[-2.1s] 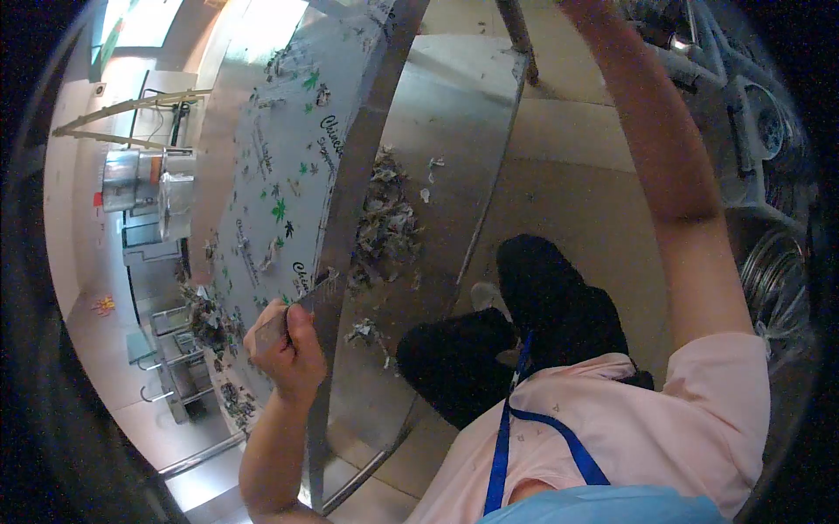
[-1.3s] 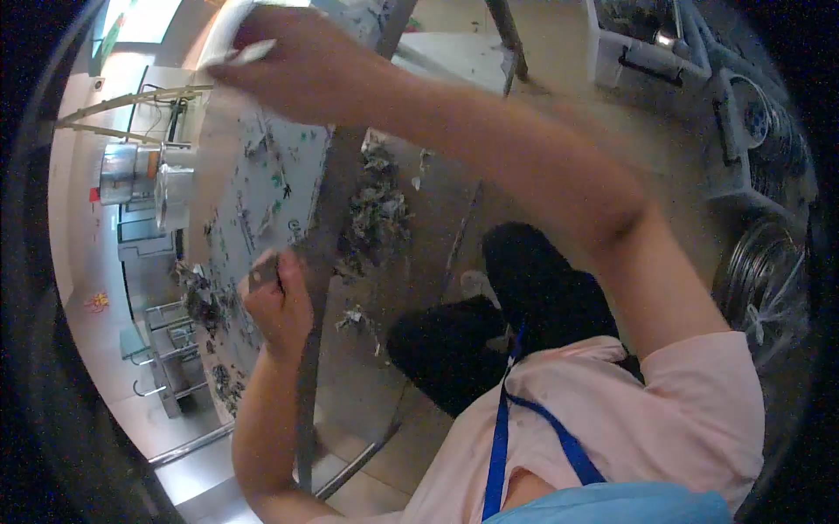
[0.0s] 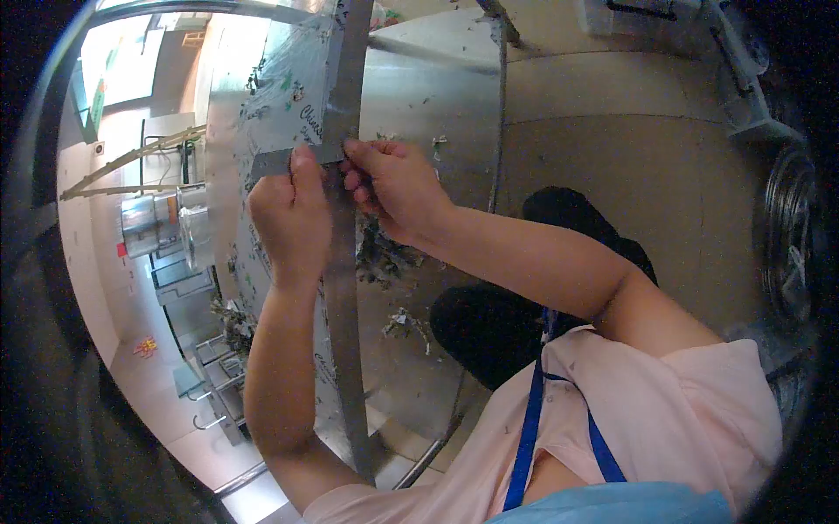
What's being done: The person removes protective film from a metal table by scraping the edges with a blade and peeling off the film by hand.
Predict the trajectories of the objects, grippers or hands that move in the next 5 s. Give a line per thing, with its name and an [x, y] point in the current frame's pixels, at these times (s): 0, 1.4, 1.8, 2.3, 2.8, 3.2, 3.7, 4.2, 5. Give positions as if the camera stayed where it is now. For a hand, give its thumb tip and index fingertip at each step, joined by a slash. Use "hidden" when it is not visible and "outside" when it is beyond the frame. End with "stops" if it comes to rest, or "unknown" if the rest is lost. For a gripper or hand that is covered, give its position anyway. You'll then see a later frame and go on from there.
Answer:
flat metal scraper blade: [298, 160] [302, 97] [319, 44] [311, 79] [318, 95] [322, 97] [314, 106] [317, 92] [315, 88]
left hand: [304, 147]/[314, 182] [312, 83]/[308, 125] [330, 32]/[322, 68] [321, 62]/[319, 105] [335, 74]/[328, 125] [330, 85]/[322, 131] [322, 95]/[313, 139] [322, 83]/[313, 119] [327, 81]/[326, 107]
right hand: [350, 144]/[346, 165] [351, 93]/[350, 114] [365, 50]/[363, 66] [356, 83]/[356, 100] [364, 85]/[365, 102] [366, 87]/[367, 102] [356, 91]/[358, 104] [358, 86]/[356, 97] [373, 122]/[371, 137]

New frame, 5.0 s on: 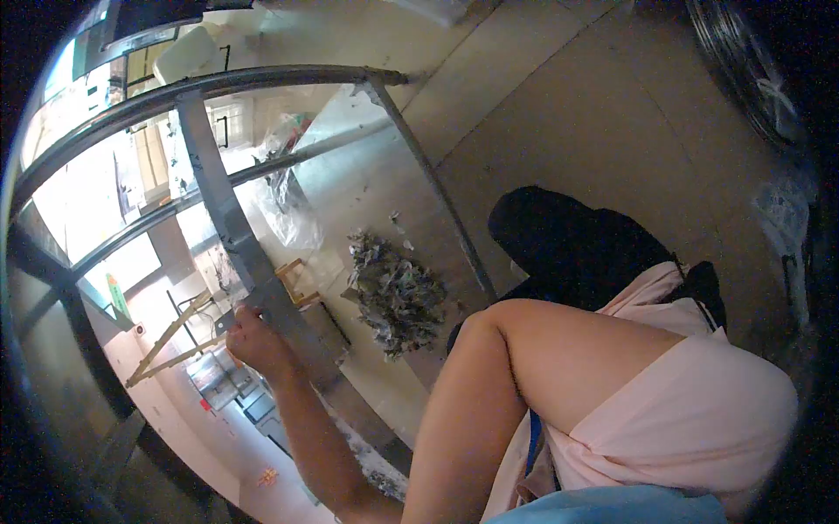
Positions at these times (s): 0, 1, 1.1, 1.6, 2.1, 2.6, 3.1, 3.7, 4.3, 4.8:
flat metal scraper blade: [241, 312] [246, 299] [247, 302] [243, 304] [234, 303] [228, 298] [219, 279] [210, 265] [198, 233] [188, 298]
small wad of protective film: hidden hidden hidden hidden hidden hidden [237, 261] [230, 251] [218, 224] [204, 278]
left hand: [243, 304]/[260, 314] [238, 296]/[261, 309] [242, 298]/[264, 314] [242, 296]/[264, 319] [235, 296]/[251, 311] [228, 291]/[245, 304] [219, 273]/[237, 290] [210, 258]/[226, 273] [203, 228]/[214, 245] [188, 296]/[210, 292]
right hand: [281, 337]/[287, 348] [287, 268]/[290, 261] [280, 278]/[283, 268] [281, 293]/[269, 285] [275, 296]/[264, 290] [271, 292]/[260, 284] [263, 270]/[253, 265] [252, 258]/[243, 253] [233, 225]/[226, 222] [211, 280]/[205, 270]

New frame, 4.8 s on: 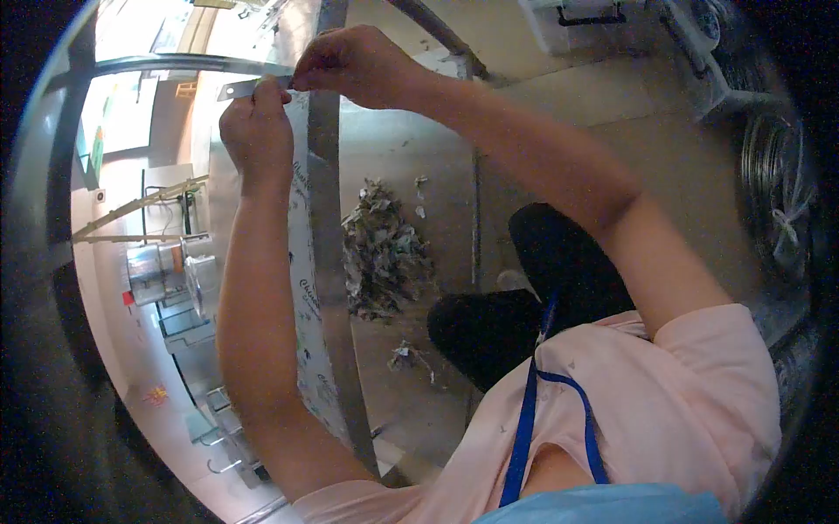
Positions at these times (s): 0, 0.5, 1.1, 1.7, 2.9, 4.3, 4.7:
flat metal scraper blade: [260, 86] [229, 215] [313, 183] [302, 148] [303, 105] [306, 130] [306, 115]
small wad of protective film: [296, 77] [236, 86] hidden hidden hidden hidden hidden
left hand: [270, 79]/[282, 100] [220, 214]/[247, 223] [309, 173]/[330, 198] [299, 149]/[311, 163] [295, 111]/[308, 137] [303, 120]/[307, 144] [305, 104]/[315, 126]
right hand: [304, 82]/[302, 73] [240, 102]/[238, 82] [355, 156]/[351, 171] [331, 120]/[332, 136] [329, 78]/[332, 90] [331, 116]/[338, 127] [335, 101]/[339, 111]

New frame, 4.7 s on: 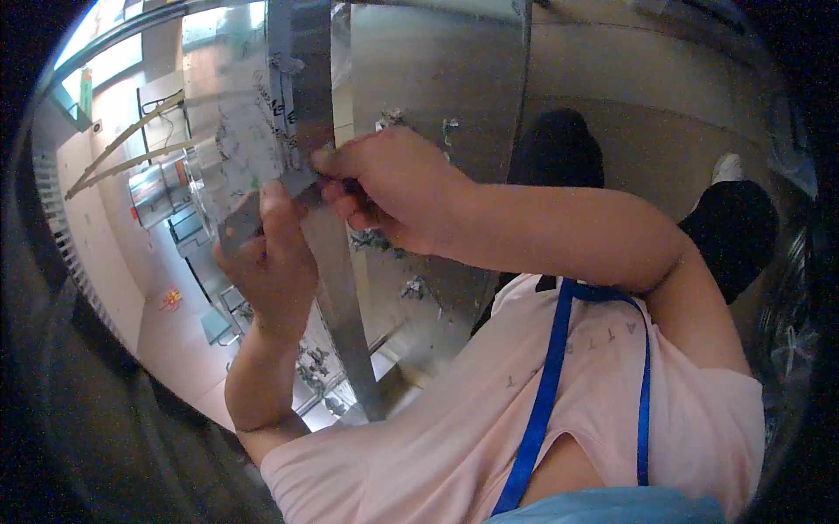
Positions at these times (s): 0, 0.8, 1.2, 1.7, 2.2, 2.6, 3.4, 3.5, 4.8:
flat metal scraper blade: [275, 199] [260, 159] [251, 111] [265, 195] [270, 187] [268, 177] [256, 178] [256, 175] [263, 180]
left hand: [269, 185]/[293, 206] [252, 150]/[280, 177] [244, 103]/[271, 132] [260, 188]/[283, 209] [261, 175]/[281, 196] [269, 162]/[295, 179] [267, 164]/[292, 173] [273, 166]/[290, 168] [280, 161]/[299, 168]
right hand: [317, 157]/[325, 180] [303, 126]/[310, 148] [298, 78]/[307, 100] [314, 159]/[324, 187] [309, 142]/[316, 170] [319, 143]/[324, 169] [301, 140]/[311, 163] [291, 128]/[301, 152] [308, 131]/[317, 156]

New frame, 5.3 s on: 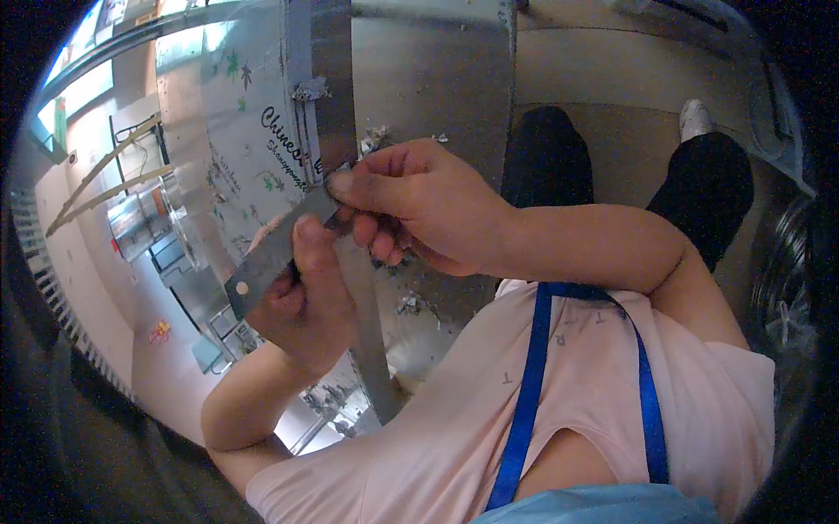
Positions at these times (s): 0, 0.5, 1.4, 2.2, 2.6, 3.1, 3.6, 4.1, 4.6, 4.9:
flat metal scraper blade: [287, 237] [290, 232] [266, 132] [282, 201] [288, 210] [289, 203] [289, 201] [285, 215] [282, 217] [284, 211]
left hand: [304, 221]/[329, 228] [302, 217]/[328, 216] [295, 104]/[314, 135] [306, 190]/[324, 217] [304, 195]/[327, 217] [301, 191]/[324, 212] [304, 181]/[332, 197] [304, 195]/[335, 215] [296, 194]/[320, 213] [305, 184]/[335, 196]
right hand: [338, 184]/[345, 216] [339, 172]/[348, 208] [338, 79]/[348, 107] [342, 156]/[357, 187] [346, 163]/[363, 193] [346, 154]/[357, 186] [342, 153]/[354, 185] [334, 154]/[344, 184] [336, 151]/[343, 183] [330, 132]/[342, 167]

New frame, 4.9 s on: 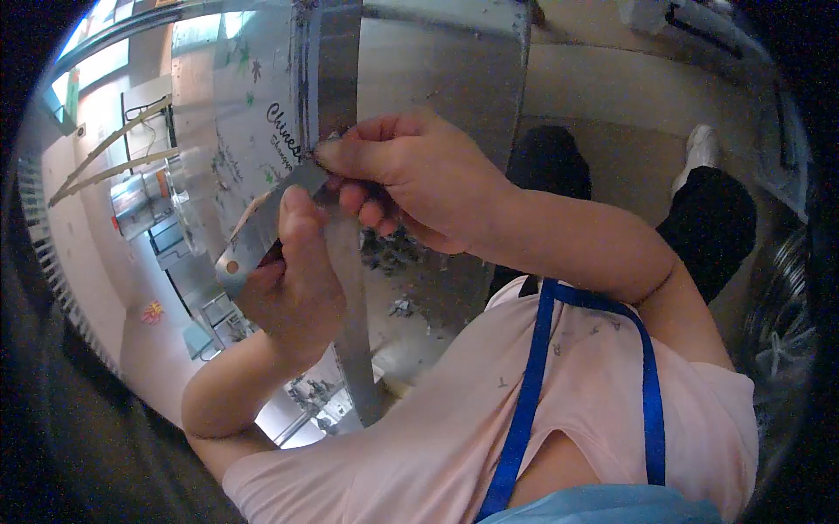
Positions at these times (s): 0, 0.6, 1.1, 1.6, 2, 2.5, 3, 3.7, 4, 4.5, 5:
flat metal scraper blade: [275, 217] [303, 203] [379, 203] [364, 151] [352, 168] [356, 165] [354, 166] [354, 198] [401, 200] [444, 193] [395, 144]
thin strip of protective film: hidden hidden hidden hidden [311, 112] [311, 112] [311, 116] [298, 163] [363, 181] hidden hidden
left hand: [297, 194]/[326, 206] [310, 200]/[314, 225] [389, 261]/[416, 228] [426, 171]/[412, 172] [353, 216]/[377, 184] [377, 199]/[388, 181] [374, 205]/[387, 175] [408, 208]/[419, 182] [406, 240]/[436, 219] [439, 254]/[460, 243] [404, 207]/[443, 173]
right hand: [323, 146]/[333, 180] [349, 145]/[372, 178] [364, 125]/[389, 149] [346, 113]/[379, 124] [320, 122]/[370, 138] [319, 133]/[376, 135] [322, 139]/[372, 130] [325, 191]/[340, 164] [376, 216]/[376, 198] [135, 227]/[133, 187] unknown

